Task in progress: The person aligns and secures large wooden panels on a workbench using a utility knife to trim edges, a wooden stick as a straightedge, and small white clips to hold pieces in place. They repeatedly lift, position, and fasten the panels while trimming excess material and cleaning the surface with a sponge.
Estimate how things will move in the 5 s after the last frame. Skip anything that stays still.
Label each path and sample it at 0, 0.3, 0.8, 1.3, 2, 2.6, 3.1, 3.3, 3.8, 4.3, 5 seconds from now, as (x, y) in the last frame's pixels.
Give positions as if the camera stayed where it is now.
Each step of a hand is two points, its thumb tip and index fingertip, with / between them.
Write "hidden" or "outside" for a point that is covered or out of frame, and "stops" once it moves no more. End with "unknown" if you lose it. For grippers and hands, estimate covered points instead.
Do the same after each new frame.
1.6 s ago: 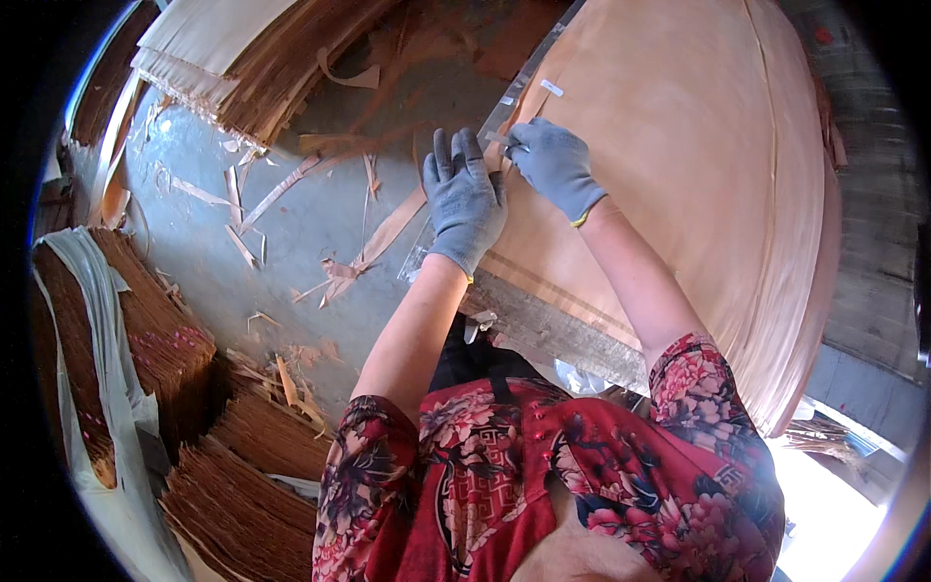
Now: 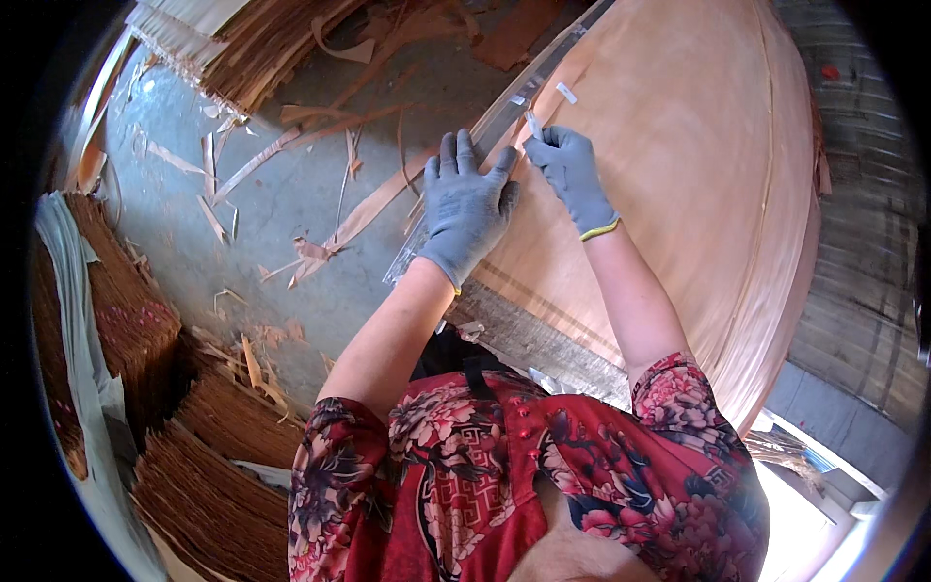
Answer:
white tape strip: (534, 127) (562, 137) (550, 125) (543, 122) (565, 118) (639, 274) (573, 335) (544, 359) (306, 264) (299, 330) hidden
yellow-brown sponge: hidden hidden hidden hidden hidden hidden (638, 441) (638, 441) (631, 426) (635, 420) (648, 354)
left hand: (507, 185)/(511, 149) (508, 186)/(512, 153) (507, 188)/(507, 153) (509, 190)/(495, 150) (508, 187)/(488, 132) (522, 214)/(521, 161) (584, 368)/(585, 365) (538, 326)/(540, 317) (324, 264)/(316, 235) (305, 334)/(298, 317) (313, 278)/(321, 272)
right hand: (531, 143)/(533, 154) (539, 156)/(564, 148) (521, 154)/(556, 136) (513, 152)/(552, 133) (556, 124)/(565, 134) (645, 283)/(631, 281) (593, 383)/(593, 370) (567, 390)/(570, 375) (606, 429)/(625, 431) (610, 419)/(634, 420) (630, 363)/(661, 337)

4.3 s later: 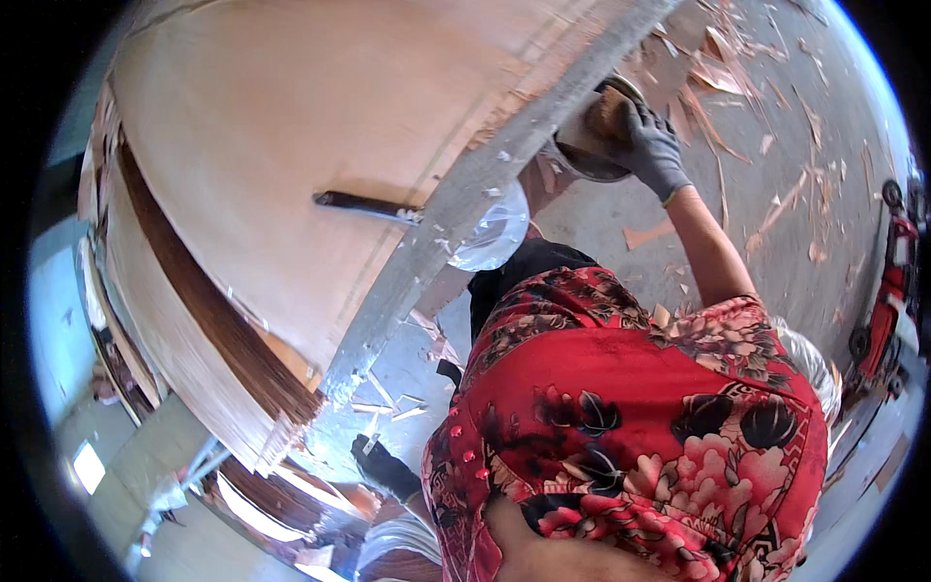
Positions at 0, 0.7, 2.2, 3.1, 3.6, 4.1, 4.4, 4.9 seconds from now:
yellow-brown sponge: (612, 115) (304, 306) (219, 311) (221, 274) (277, 361) (450, 338) (616, 177) hidden
left hand: (372, 443)/(365, 440) (356, 418)/(357, 411) (342, 426)/(343, 419) (368, 437)/(369, 431) (359, 434)/(359, 428) unknown
right hand: (615, 142)/(628, 103) (360, 267)/(314, 248) (247, 295)/(237, 286) (237, 260)/(234, 249) (310, 349)/(297, 333) (477, 335)/(485, 312) (611, 190)/(629, 172) (488, 130)/(491, 100)

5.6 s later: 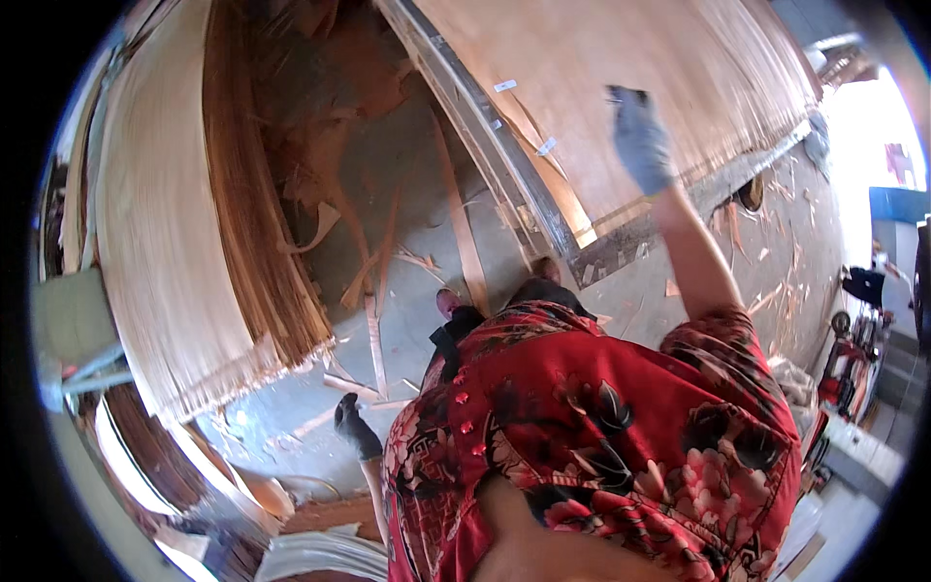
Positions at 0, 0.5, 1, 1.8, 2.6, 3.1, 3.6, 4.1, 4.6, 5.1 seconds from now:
black utility knife: (617, 95) (525, 62) (490, 18) outside outside outside outside hidden outside outside
left hand: (350, 396)/(353, 389) (318, 359)/(325, 355) (262, 279)/(268, 278) (211, 62)/(209, 70) (208, 5)/(211, 7) unknown
right hand: (627, 113)/(623, 92) (536, 83)/(529, 62) (502, 27)/(496, 19) outside outside outside outside unknown

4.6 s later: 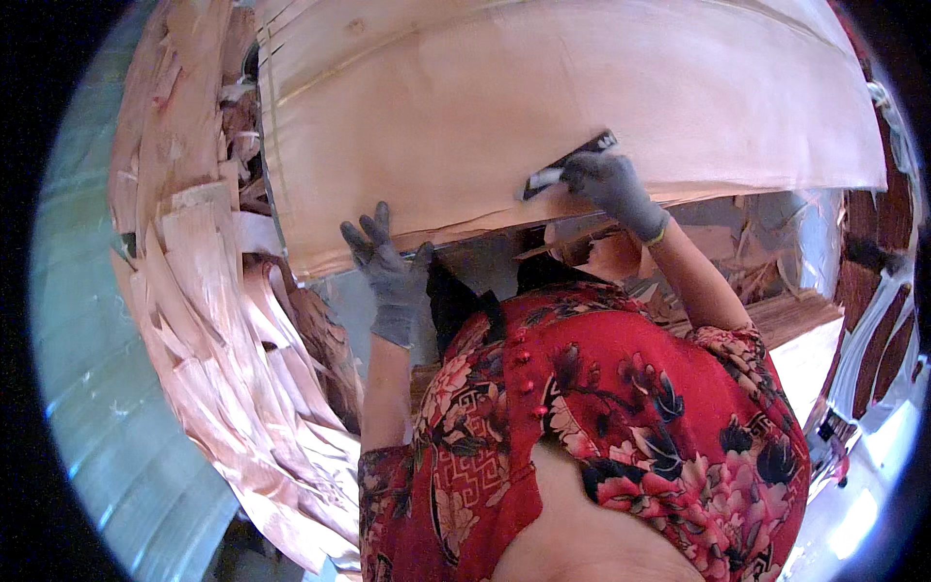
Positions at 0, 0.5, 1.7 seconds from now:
white tape strip: (545, 178) (557, 140) (466, 236)
left hand: (434, 241)/(379, 206) (435, 237)/(409, 204) (438, 231)/(410, 201)
right hand: (577, 169)/(574, 164) (587, 128)/(572, 123) (483, 229)/(490, 217)

